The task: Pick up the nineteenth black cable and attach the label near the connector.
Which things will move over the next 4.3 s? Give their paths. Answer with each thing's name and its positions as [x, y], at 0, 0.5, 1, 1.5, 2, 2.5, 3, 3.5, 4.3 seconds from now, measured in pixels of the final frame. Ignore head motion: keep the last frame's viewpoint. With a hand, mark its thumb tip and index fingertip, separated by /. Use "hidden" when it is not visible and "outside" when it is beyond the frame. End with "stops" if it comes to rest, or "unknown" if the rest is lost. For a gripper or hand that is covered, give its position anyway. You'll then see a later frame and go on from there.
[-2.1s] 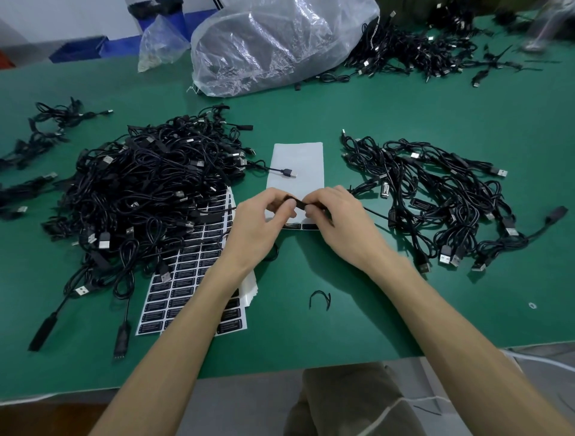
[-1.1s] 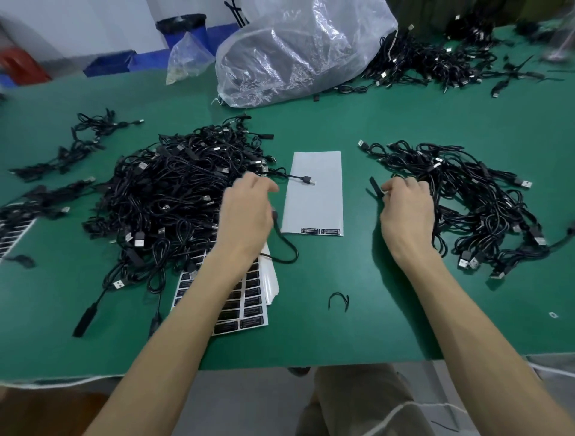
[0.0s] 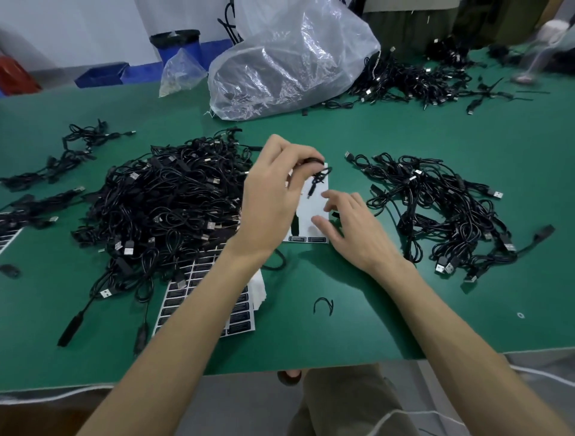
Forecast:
black USB cable: [310, 175] [312, 185] [314, 205] [309, 208] [341, 190] [321, 205] [302, 208] [318, 199] [319, 190]
white label backing sheet: [308, 201] [308, 201] [308, 201] [308, 201] [308, 201] [308, 201] [308, 201] [308, 191] [303, 189]
left hand: [313, 162]/[315, 159] [295, 179]/[294, 173] [304, 205]/[312, 206] [316, 219]/[320, 223] [304, 210]/[310, 203] [308, 212]/[307, 213] [291, 202]/[296, 206] [290, 218]/[296, 206] [299, 216]/[297, 221]
right hand: [314, 217]/[324, 198] [336, 199]/[341, 218] [331, 200]/[332, 208] [316, 196]/[318, 207] [365, 179]/[359, 187] [317, 202]/[313, 193] [313, 210]/[311, 215] [327, 202]/[326, 210] [326, 198]/[323, 206]

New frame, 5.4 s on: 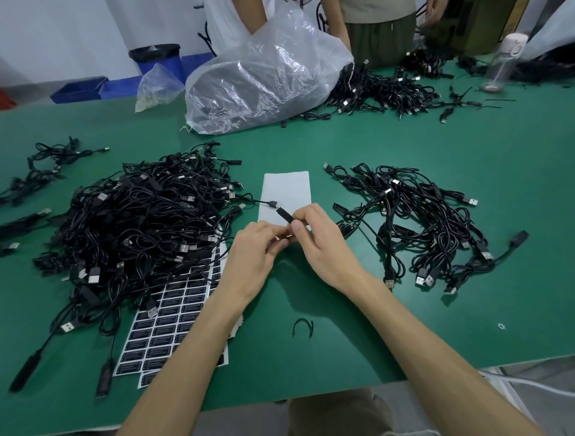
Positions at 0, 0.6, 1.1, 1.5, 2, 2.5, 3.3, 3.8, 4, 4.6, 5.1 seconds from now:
black USB cable: [286, 215] [288, 214] [292, 210] [284, 220] [283, 225] [283, 228] [286, 227] [287, 233] [294, 227] [292, 233] [293, 233]
small black label: [282, 236] [285, 238] [279, 242] [276, 225] [283, 216] [283, 218] [285, 223] [281, 224] [289, 216] [284, 224] [285, 225]
left hand: [285, 241]/[288, 232] [287, 244]/[291, 234] [289, 243]/[290, 236] [278, 226]/[276, 224] [271, 225]/[275, 213] [272, 229]/[278, 217] [276, 224]/[280, 219] [269, 225]/[275, 222] [276, 221]/[283, 217] [278, 226]/[282, 216] [279, 228]/[282, 215]

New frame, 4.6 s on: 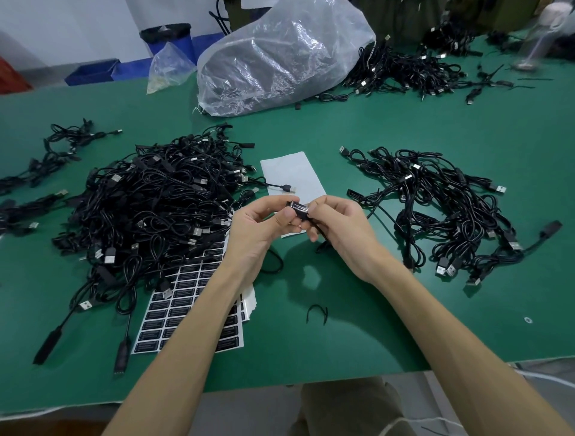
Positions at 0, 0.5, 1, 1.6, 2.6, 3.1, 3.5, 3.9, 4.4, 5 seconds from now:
small black label: [299, 208] [300, 210] [301, 211] [298, 211] [298, 217] [300, 220] [304, 219] [305, 218] [303, 216] hidden
left hand: [293, 210]/[298, 200] [294, 212]/[297, 199] [292, 211]/[296, 201] [293, 211]/[295, 204] [288, 211]/[289, 207] [293, 215]/[294, 212] [291, 216]/[300, 216] [297, 216]/[304, 213] [294, 215]/[301, 213] [300, 220]/[299, 218]
right hand: [308, 212]/[304, 217] [309, 213]/[307, 218] [307, 213]/[305, 218] [308, 214]/[306, 220] [309, 207]/[310, 220] [307, 213]/[304, 217] [313, 211]/[310, 208] [317, 211]/[313, 208] [309, 203]/[310, 211] [307, 213]/[309, 216]

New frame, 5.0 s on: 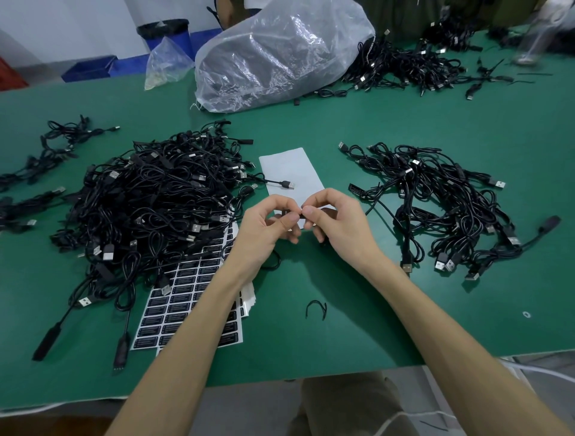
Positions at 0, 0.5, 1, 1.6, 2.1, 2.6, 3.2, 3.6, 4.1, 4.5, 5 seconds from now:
black USB cable: [302, 215] [300, 214] [298, 211] [303, 209] [308, 210] [302, 202] [302, 208] stops
small black label: hidden hidden [294, 209] [299, 207] [301, 203] [302, 201] [302, 207] stops
left hand: [299, 216]/[297, 214] [300, 213]/[298, 213] [299, 215]/[298, 196] [299, 218]/[301, 199] [298, 216]/[300, 200] [295, 211]/[293, 200] [302, 217]/[300, 204] stops
right hand: [306, 209]/[308, 212] [293, 207]/[302, 214] [304, 205]/[305, 208] [309, 202]/[305, 209] [311, 198]/[302, 207] [313, 193]/[306, 200] [313, 200]/[308, 211] stops

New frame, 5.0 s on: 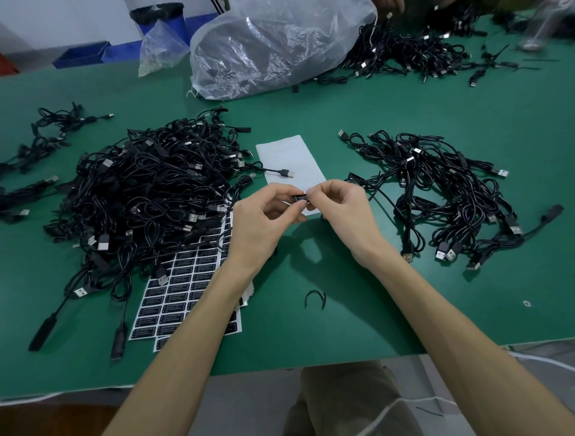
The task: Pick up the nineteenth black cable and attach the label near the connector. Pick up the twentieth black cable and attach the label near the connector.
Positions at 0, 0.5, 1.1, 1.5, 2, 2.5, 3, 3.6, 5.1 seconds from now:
black USB cable: [301, 198] [300, 199] [300, 201] [300, 203] [306, 205] [352, 190] hidden hidden hidden
black USB cable: hidden hidden hidden hidden hidden hidden [229, 170] [263, 168] [333, 172]
white label backing sheet: [291, 175] [291, 175] [291, 175] [291, 175] [291, 175] [291, 175] [291, 175] [291, 175] [288, 188]
small black label: [301, 197] [299, 198] [299, 200] [300, 203] [298, 205] [347, 190] hidden hidden hidden
left hand: [305, 204]/[302, 193] [301, 205]/[300, 196] [292, 203]/[294, 201] [290, 203]/[294, 201] [288, 200]/[294, 200] [288, 200]/[297, 194] [230, 177]/[224, 163] [272, 177]/[268, 159] [285, 206]/[276, 216]
right hand: [310, 190]/[308, 202] [308, 194]/[310, 200] [300, 203]/[309, 202] [306, 196]/[315, 190] [303, 207]/[307, 201] [367, 191]/[355, 181] [337, 195]/[330, 185] [316, 192]/[316, 177] [344, 178]/[341, 170]

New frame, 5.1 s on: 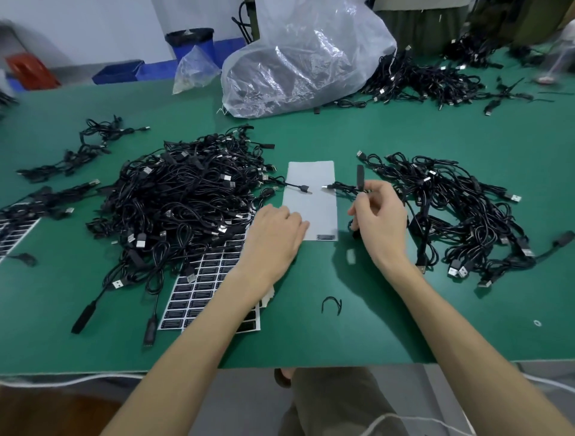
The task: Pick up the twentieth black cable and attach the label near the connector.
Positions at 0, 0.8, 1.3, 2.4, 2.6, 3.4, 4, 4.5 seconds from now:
white label backing sheet: [310, 200] [311, 200] [315, 196] [315, 196] [315, 195] [319, 196] stops
small black label: [325, 237] [325, 237] [322, 227] [318, 228] [317, 228] [314, 232] [324, 227] [314, 221]
left hand: [306, 217]/[296, 226] [321, 227]/[315, 223] [320, 230]/[315, 222] [315, 231]/[309, 227] [314, 230]/[305, 229] [313, 236]/[307, 232] [318, 229]/[314, 227] [306, 226]/[308, 219]
right hand: [363, 194]/[360, 187] [336, 208]/[333, 199] [329, 213]/[332, 205] [324, 220]/[323, 209] [323, 221]/[322, 210] [323, 224]/[319, 213] [326, 219]/[321, 209] [316, 228]/[316, 215]

